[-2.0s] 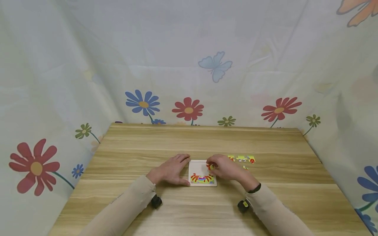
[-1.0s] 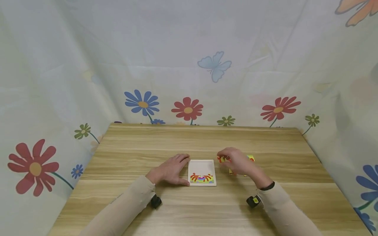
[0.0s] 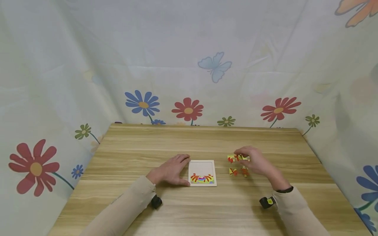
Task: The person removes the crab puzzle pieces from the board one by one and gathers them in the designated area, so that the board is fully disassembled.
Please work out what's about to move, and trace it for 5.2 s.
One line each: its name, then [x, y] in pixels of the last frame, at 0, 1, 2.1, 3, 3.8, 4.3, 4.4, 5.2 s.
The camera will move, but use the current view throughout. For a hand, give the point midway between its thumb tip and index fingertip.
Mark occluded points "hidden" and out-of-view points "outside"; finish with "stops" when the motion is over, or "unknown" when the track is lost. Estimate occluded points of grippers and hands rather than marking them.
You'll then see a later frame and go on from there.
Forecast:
yellow and orange crab body puzzle piece: [240, 157] [252, 165] [253, 172] [253, 172] hidden hidden hidden [255, 172]
right hand: [231, 157] [245, 163] [247, 170] [247, 171] [239, 163] [224, 161] [222, 161] [204, 164]

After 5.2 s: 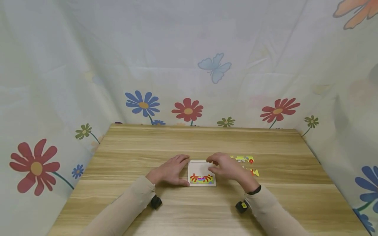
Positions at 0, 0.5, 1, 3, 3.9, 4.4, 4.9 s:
red-striped crab legs puzzle piece: [194, 178] [194, 178] [194, 178] [194, 178] [195, 176] [197, 174] [203, 170]
right hand: [203, 164] [196, 169] [191, 174] [189, 178] [189, 177] [191, 174] [197, 170]

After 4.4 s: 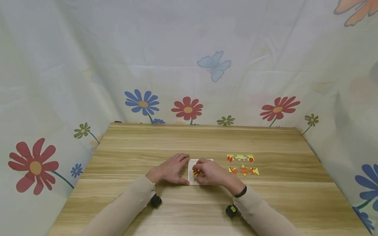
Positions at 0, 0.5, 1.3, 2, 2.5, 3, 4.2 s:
red-striped crab legs puzzle piece: [197, 173] [203, 169] [218, 167] [228, 172] [231, 176] [233, 181] [233, 182]
right hand: [191, 173] [197, 169] [212, 166] [222, 172] [225, 177] [227, 180] [227, 181]

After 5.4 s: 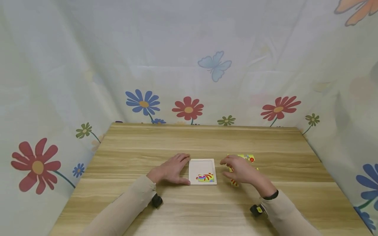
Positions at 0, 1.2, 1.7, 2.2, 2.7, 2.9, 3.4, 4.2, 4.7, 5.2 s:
right hand: [218, 168] [200, 171] [196, 174] [197, 177] [196, 176] [196, 177] [197, 177] [197, 176] [196, 175] [197, 173]

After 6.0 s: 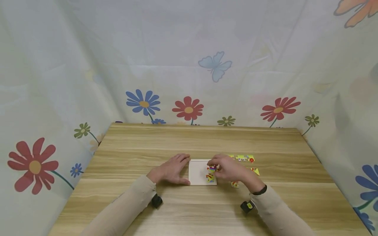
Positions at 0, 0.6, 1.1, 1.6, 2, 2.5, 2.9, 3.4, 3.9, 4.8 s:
purple and blue crab belly puzzle piece: [212, 168] [224, 168] [234, 170] [242, 176] [245, 180] [247, 184] stops
right hand: [207, 168] [218, 167] [228, 170] [235, 175] [239, 178] [241, 182] [240, 183] [239, 181] [233, 174] [214, 168]

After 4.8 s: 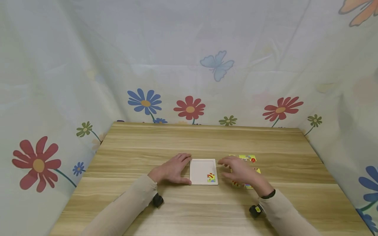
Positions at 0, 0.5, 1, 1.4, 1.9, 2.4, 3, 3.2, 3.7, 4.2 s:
crab legs puzzle piece with blue corner: [211, 178] [211, 178] [211, 177] [211, 177] [212, 177] [211, 177] [212, 177] [212, 177] [212, 176] [216, 171]
right hand: [216, 168] [208, 172] [205, 175] [205, 176] [205, 176] [204, 176] [205, 177] [206, 176] [206, 175] [210, 171]

